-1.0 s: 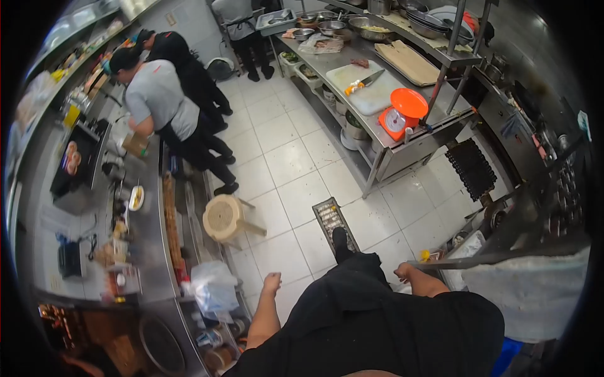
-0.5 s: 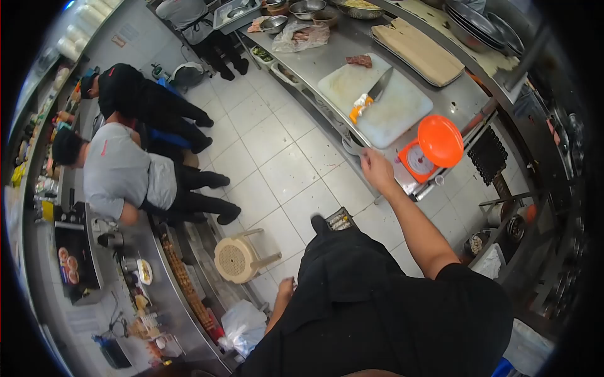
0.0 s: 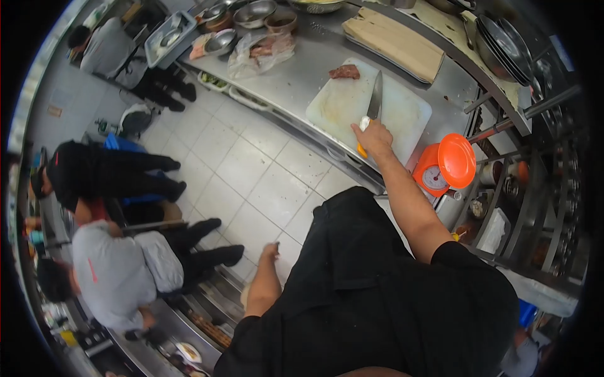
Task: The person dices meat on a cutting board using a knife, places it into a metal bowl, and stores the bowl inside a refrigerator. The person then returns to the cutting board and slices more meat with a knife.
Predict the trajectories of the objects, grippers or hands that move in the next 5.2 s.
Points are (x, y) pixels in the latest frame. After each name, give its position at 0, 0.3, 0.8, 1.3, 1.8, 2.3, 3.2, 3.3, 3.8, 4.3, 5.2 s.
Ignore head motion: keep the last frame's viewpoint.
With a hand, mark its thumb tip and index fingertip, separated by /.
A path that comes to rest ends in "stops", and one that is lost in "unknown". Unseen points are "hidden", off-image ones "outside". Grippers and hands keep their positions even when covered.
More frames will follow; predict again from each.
large knife with orange and white handle: (373, 111) (375, 103) (374, 106) (371, 104) (373, 103) (372, 101) (393, 116) (391, 121) (383, 122) (372, 123) (371, 116)
piece of raw red meat: (344, 72) (344, 72) (344, 72) (344, 72) (344, 72) (344, 72) (351, 78) (353, 88) (357, 93) (364, 97) (366, 102)
left hand: (280, 243)/(279, 247) (262, 129)/(261, 129) (360, 124)/(366, 116) (356, 125)/(366, 119) (361, 126)/(373, 122) (373, 123)/(377, 120) (346, 84)/(352, 71) (347, 91)/(359, 81) (352, 96)/(363, 85) (364, 98)/(370, 87) (367, 101)/(372, 95)
right hand: (354, 127)/(375, 125) (367, 129)/(378, 124) (380, 130)/(381, 133) (375, 133)/(379, 139) (379, 129)/(380, 134) (367, 131)/(381, 124) (381, 128)/(392, 133) (380, 130)/(390, 136) (372, 132)/(381, 139) (362, 139)/(370, 145) (363, 131)/(371, 136)

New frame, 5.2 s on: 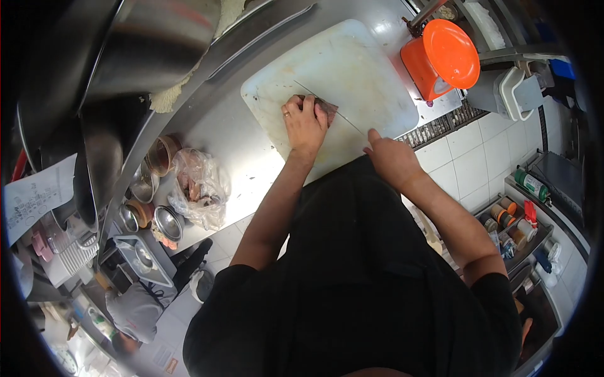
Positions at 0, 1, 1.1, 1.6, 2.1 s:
large knife with orange and white handle: (349, 123) (322, 101) (325, 106) (320, 106) (343, 138)
right hand: (367, 150)/(376, 142) (341, 127)/(350, 118) (348, 134)/(357, 126) (342, 135)/(350, 127) (362, 169)/(372, 161)

